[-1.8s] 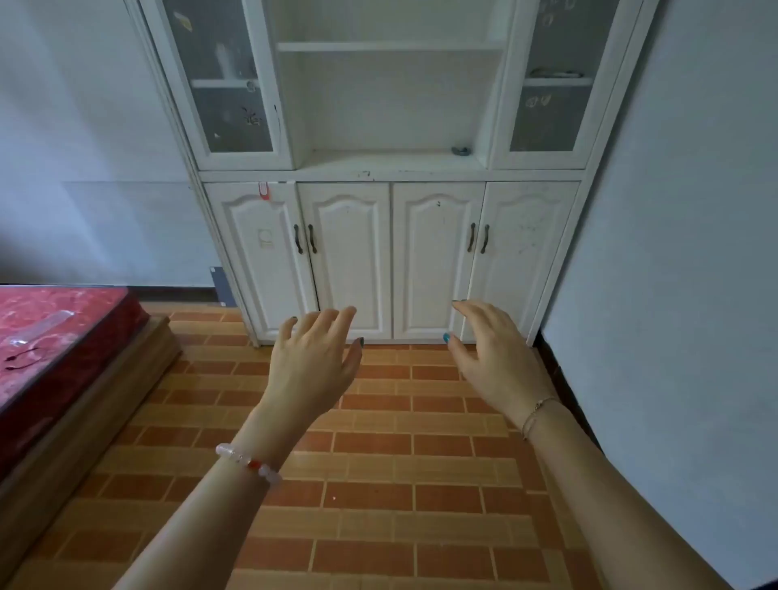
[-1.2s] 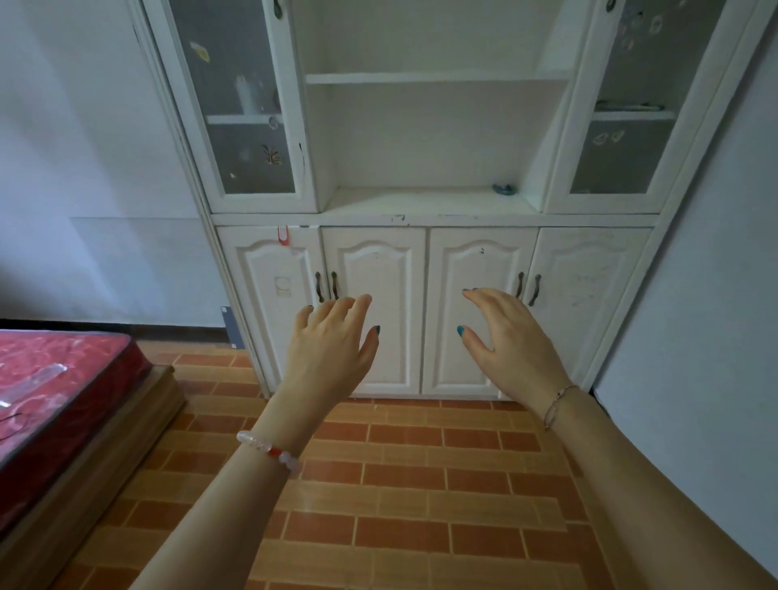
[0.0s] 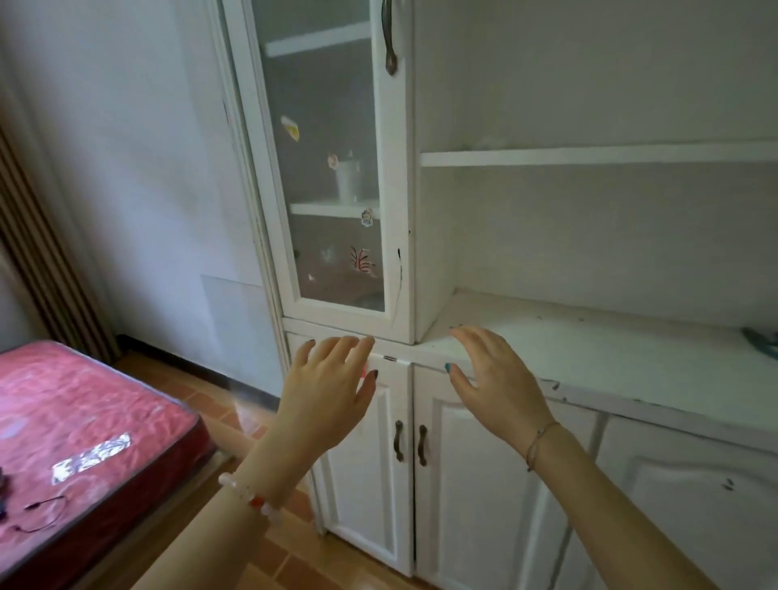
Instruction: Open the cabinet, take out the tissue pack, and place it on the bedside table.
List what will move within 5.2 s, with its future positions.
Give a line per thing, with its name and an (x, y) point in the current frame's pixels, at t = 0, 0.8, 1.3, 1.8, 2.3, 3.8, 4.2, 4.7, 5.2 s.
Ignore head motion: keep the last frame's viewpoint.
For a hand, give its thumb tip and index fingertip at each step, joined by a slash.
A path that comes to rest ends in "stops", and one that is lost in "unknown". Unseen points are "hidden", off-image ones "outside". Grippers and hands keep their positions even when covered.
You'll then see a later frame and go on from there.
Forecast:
white glass-panel cabinet door with stickers: (328, 134) (328, 134) (310, 23) (310, 41) (295, 111) (204, 102) (195, 240) stops
left hand: (372, 377)/(365, 345) (375, 170)/(375, 143) (383, 59)/(399, 26) (372, 53)/(384, 29) (292, 42)/(306, 11) outside (30, 133)/(33, 104) (263, 259)/(266, 241) (308, 304)/(305, 287)
right hand: (453, 363)/(452, 330) (414, 205)/(422, 186) (401, 162)/(406, 137) (409, 171)/(414, 142) (370, 208)/(373, 181) (174, 227)/(185, 193) (214, 236)/(225, 206) (314, 272)/(322, 243) (358, 313)/(365, 289)

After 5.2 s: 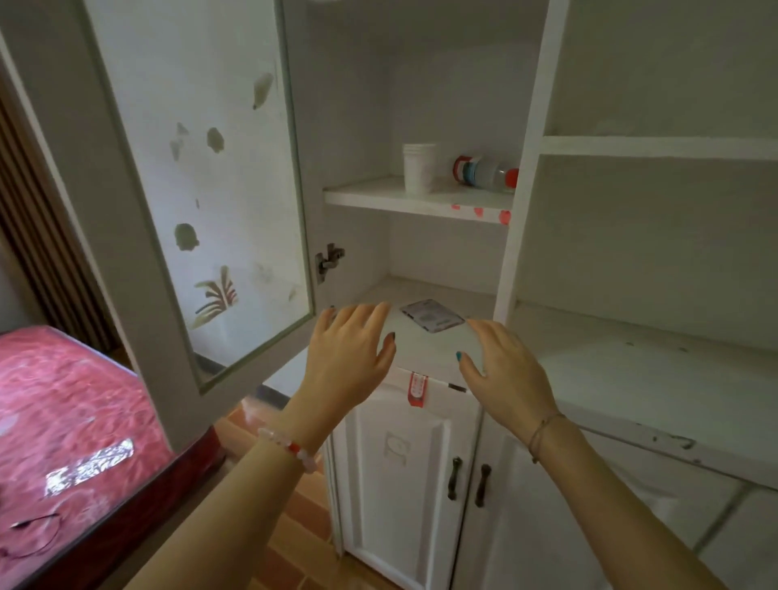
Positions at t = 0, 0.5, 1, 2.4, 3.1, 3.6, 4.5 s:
flat white and blue tissue pack: (432, 315) (432, 315) (432, 320) (418, 353) (414, 384) (388, 415) (274, 581)
left hand: (391, 335)/(383, 309) (373, 305)/(369, 291) (369, 312)/(367, 307) (355, 368)/(351, 360) (359, 370)/(369, 369) (319, 381)/(341, 385) outside
right hand: (461, 351)/(466, 316) (429, 326)/(435, 311) (426, 321)/(435, 306) (423, 350)/(410, 362) (422, 388)/(425, 376) (404, 416)/(403, 402) (317, 574)/(303, 553)

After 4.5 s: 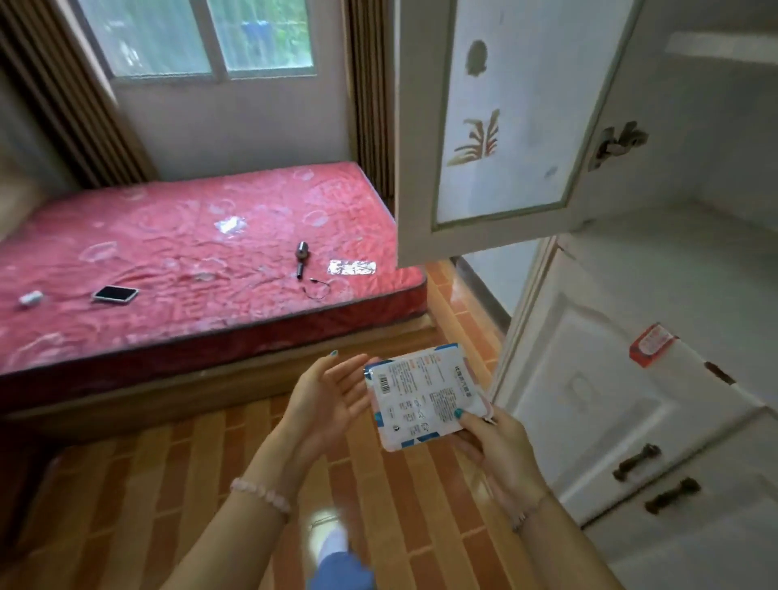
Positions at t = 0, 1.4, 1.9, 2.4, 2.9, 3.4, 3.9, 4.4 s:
flat white and blue tissue pack: (424, 395) outside outside outside outside outside outside outside
left hand: (343, 353)/(370, 358) outside outside outside outside outside outside outside
right hand: (457, 414)/(453, 393) outside outside outside outside outside outside outside

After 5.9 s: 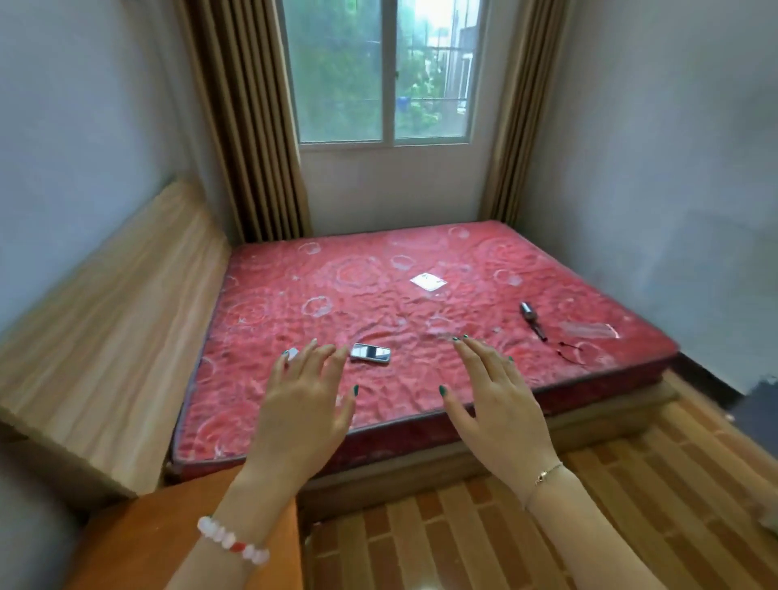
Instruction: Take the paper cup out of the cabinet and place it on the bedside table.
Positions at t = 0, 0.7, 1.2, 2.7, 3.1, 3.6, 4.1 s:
left hand: (351, 389)/(344, 356) outside outside outside outside outside outside
right hand: (443, 385)/(455, 343) outside unknown

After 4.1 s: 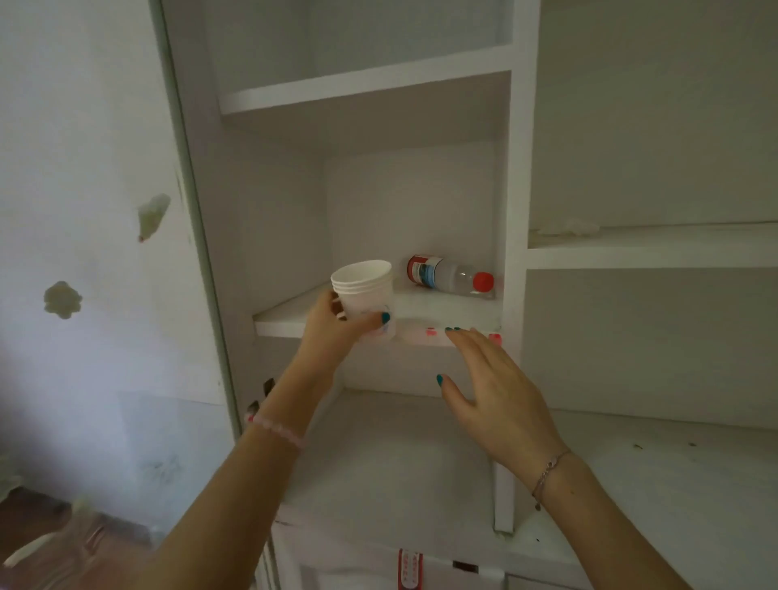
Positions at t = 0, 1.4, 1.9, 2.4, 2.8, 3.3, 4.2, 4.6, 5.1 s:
stack of white paper cups: (365, 299) outside hidden hidden hidden hidden hidden hidden hidden
left hand: (387, 318)/(360, 286) outside unknown
right hand: (439, 368)/(443, 322) outside unknown

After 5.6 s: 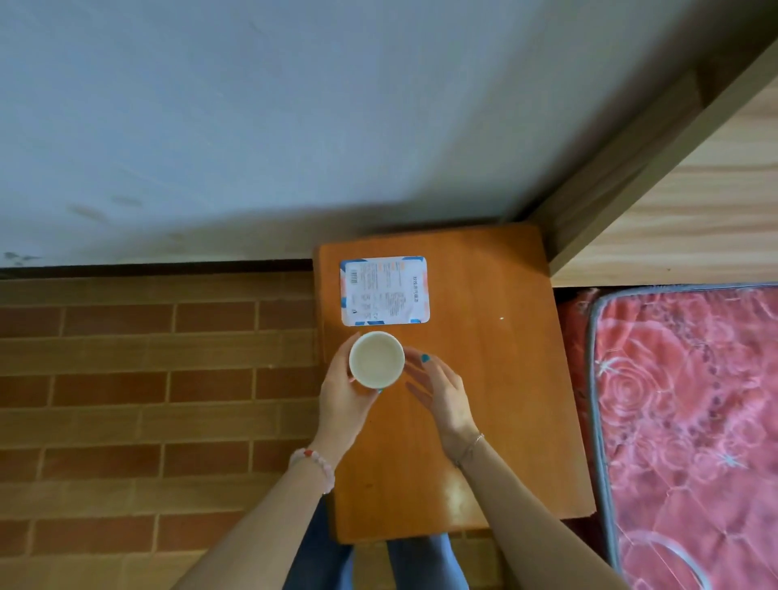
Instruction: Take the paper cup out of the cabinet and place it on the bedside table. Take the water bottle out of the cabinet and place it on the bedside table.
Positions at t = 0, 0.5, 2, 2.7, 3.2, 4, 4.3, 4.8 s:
left hand: (392, 383)/(365, 338) (305, 360)/(293, 305) unknown
right hand: (420, 354)/(400, 351) (488, 338)/(498, 293) unknown

